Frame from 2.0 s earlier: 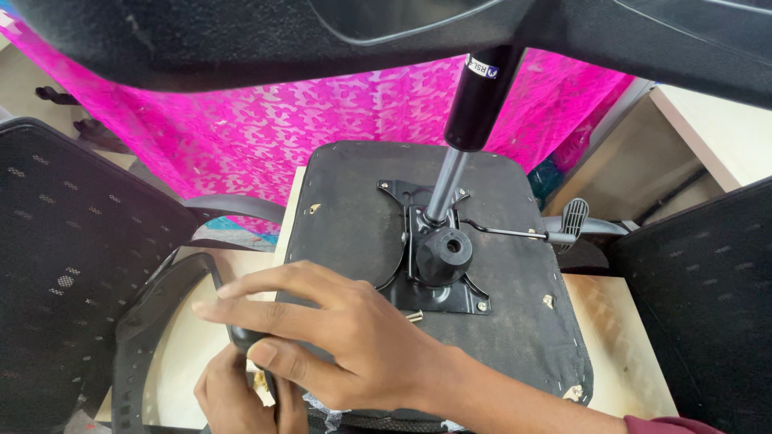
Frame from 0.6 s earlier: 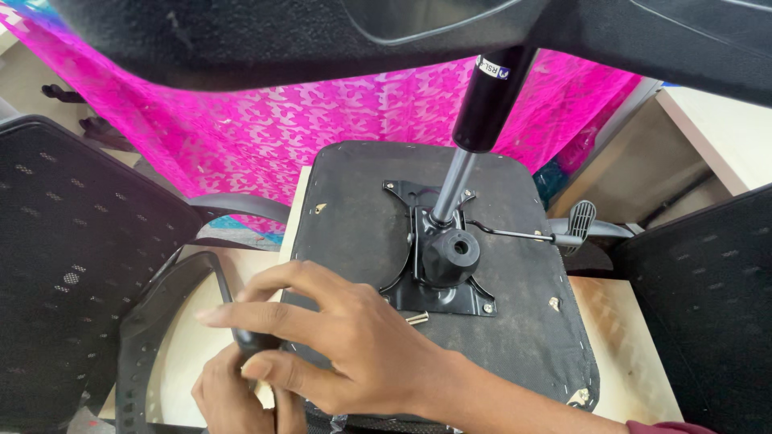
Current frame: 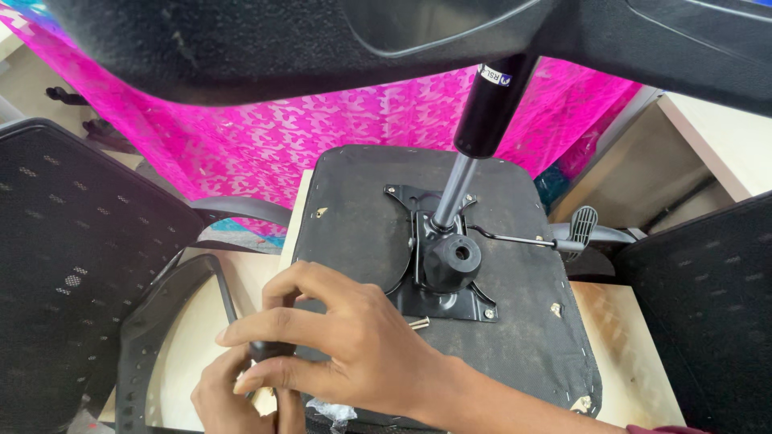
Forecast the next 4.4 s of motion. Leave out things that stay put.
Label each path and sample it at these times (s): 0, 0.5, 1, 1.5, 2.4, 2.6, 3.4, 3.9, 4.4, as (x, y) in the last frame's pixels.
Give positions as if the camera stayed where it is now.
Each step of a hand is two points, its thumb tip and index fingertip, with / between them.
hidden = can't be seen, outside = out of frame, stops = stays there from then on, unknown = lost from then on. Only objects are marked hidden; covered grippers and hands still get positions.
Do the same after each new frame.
black-handled screwdriver: (270, 353) (245, 355) (256, 353) (263, 350) (244, 358) (248, 360) (249, 351) (262, 364) (242, 361)
left hand: (283, 360)/(243, 347) (271, 362)/(248, 344) (272, 357)/(255, 340) (286, 358)/(244, 342) (288, 360)/(253, 338) (294, 357)/(255, 342) (280, 360)/(257, 329) (295, 359)/(241, 344) (281, 352)/(264, 335)
right hand: (257, 382)/(235, 333) (252, 369)/(214, 325) (245, 374)/(221, 331) (250, 384)/(222, 328) (247, 379)/(216, 338) (249, 378)/(216, 336) (256, 370)/(224, 326) (249, 398)/(222, 350) (254, 381)/(216, 346)

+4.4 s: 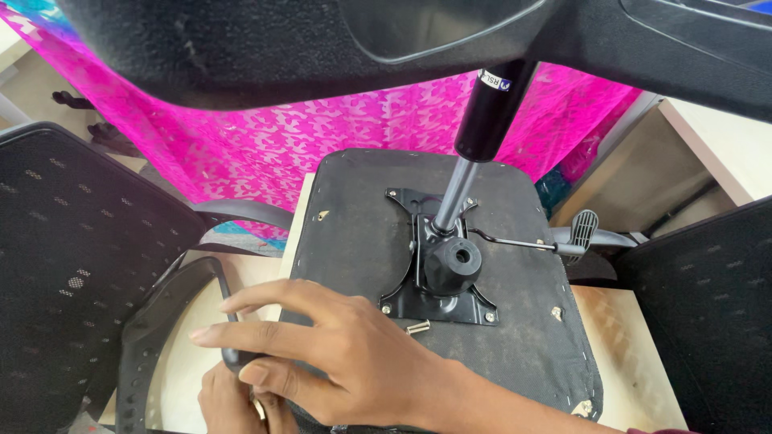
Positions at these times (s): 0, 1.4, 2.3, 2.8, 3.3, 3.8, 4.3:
black-handled screwdriver: (241, 362) (244, 362) (257, 376) (239, 373) (245, 374) (251, 375) (241, 373)
left hand: (280, 354)/(264, 336) (285, 364)/(261, 343) (292, 366)/(233, 356) (288, 353)/(247, 335) (283, 359)/(245, 347) (291, 360)/(253, 345) (282, 371)/(254, 352)
right hand: (253, 380)/(216, 346) (255, 377)/(214, 342) (259, 401)/(225, 366) (251, 381)/(207, 357) (239, 389)/(207, 360) (257, 397)/(224, 362) (247, 382)/(201, 351)

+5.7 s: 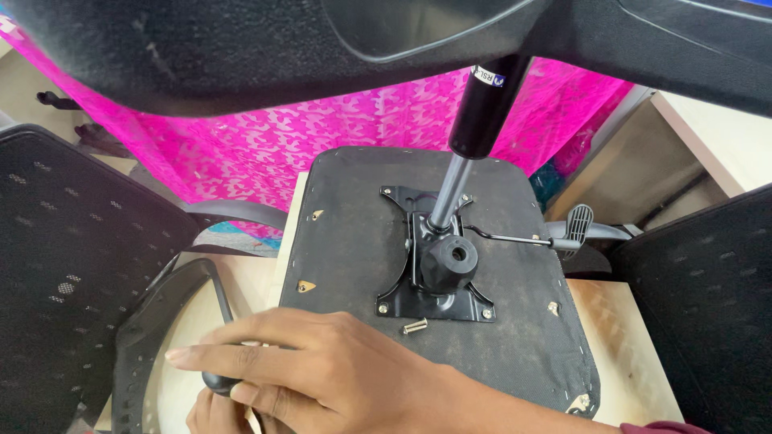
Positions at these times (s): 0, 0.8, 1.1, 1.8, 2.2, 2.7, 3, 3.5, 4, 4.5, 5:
black-handled screwdriver: (222, 385) (222, 396) (225, 397) (220, 377) (214, 406) (245, 385) (332, 281) (412, 217) (409, 220) (403, 221) (377, 226)
silver screw: (414, 324) (414, 324) (414, 324) (414, 324) (414, 324) (414, 324) (414, 324) (414, 324) (425, 326) (377, 330) (311, 281)
left hand: (282, 373)/(250, 359) (286, 373)/(257, 360) (288, 374)/(260, 362) (293, 381)/(265, 368) (293, 386)/(266, 373) (286, 394)/(264, 380) (303, 374)/(285, 361) (389, 344)/(380, 325) (418, 332)/(417, 321) (378, 340)/(370, 321) (309, 282)/(304, 282)
right hand: (255, 389)/(188, 361) (244, 410)/(198, 384) (248, 407)/(202, 389) (258, 408)/(188, 396) (228, 428)/(194, 400) (249, 411)/(216, 362) (317, 287)/(321, 222) (426, 190)/(445, 152) (418, 198)/(435, 158) (412, 195)/(429, 155) (381, 201)/(394, 157)

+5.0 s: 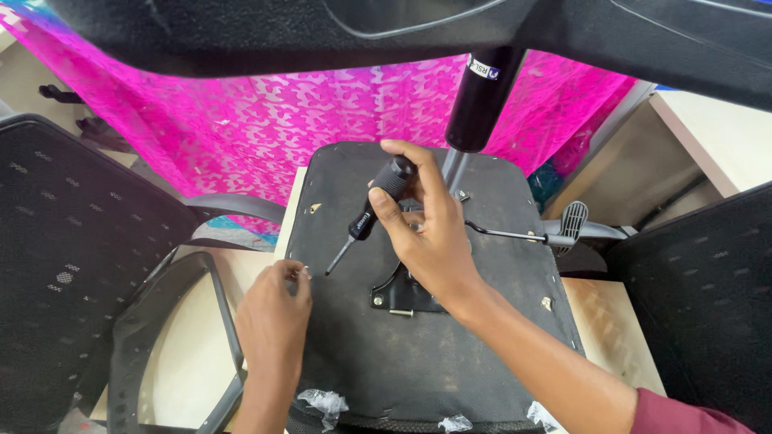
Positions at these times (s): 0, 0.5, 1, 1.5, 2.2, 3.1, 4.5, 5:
black-handled screwdriver: (368, 217) (351, 225) (362, 210) (329, 214) (307, 224) (294, 225) (284, 217) (289, 221)
silver screw: (302, 270) (287, 270) (283, 269) (292, 275) (283, 285) (285, 288) hidden hidden
left hand: (302, 274)/(297, 273) (294, 270)/(290, 268) (289, 269)/(284, 264) (306, 273)/(301, 261) (301, 274)/(289, 257) (303, 272)/(295, 260) (298, 222)/(274, 200) (305, 230)/(278, 215)
right hand: (372, 192)/(385, 148) (349, 198)/(358, 151) (365, 182)/(378, 137) (325, 187)/(333, 139) (293, 205)/(298, 153) (273, 198)/(264, 159) (273, 195)/(248, 154) (274, 205)/(261, 174)

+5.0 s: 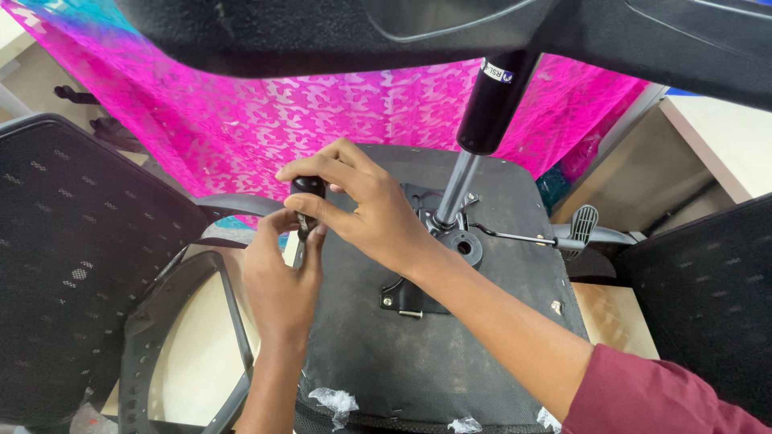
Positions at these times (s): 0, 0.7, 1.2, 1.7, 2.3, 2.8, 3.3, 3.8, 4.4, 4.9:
black-handled screwdriver: (306, 219) (305, 217) (305, 220) (298, 211) (291, 211) (300, 216) (292, 210) (298, 215) (296, 216) (302, 220)
left hand: (321, 228)/(294, 213) (313, 228)/(293, 213) (318, 228)/(291, 211) (309, 226)/(291, 208) (309, 231)/(290, 212) (313, 234)/(281, 214) (313, 228)/(281, 202) (311, 231)/(284, 210) (311, 228)/(282, 204) (317, 228)/(279, 200)
right hand: (294, 203)/(281, 173) (292, 196)/(275, 170) (286, 201)/(269, 170) (290, 192)/(266, 148) (286, 196)/(261, 157) (277, 217)/(266, 181) (291, 199)/(268, 160) (280, 215)/(268, 180) (280, 215)/(266, 176) (287, 207)/(270, 176)

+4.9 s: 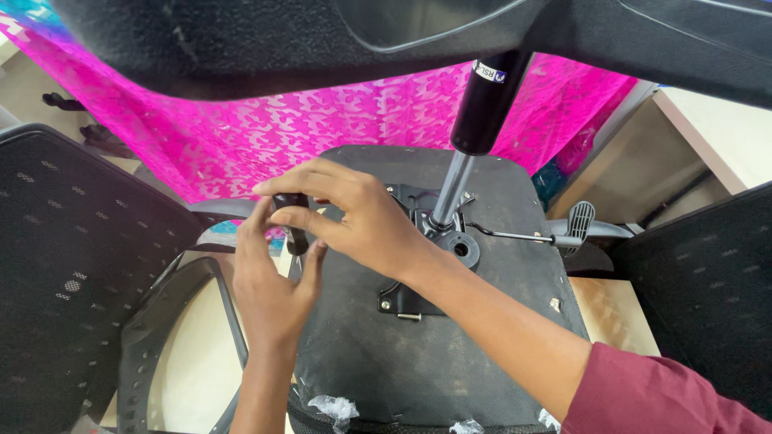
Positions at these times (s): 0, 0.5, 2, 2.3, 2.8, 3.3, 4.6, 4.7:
black-handled screwdriver: (294, 231) (286, 223) (283, 228) (286, 226) (290, 232) (281, 221) (286, 224) (293, 226)
right hand: (278, 221)/(260, 189) (271, 208)/(246, 174) (265, 216)/(245, 186) (268, 223)/(247, 183) (264, 228)/(249, 194) (271, 212)/(240, 171) (273, 214)/(248, 177) (273, 224)/(262, 193)

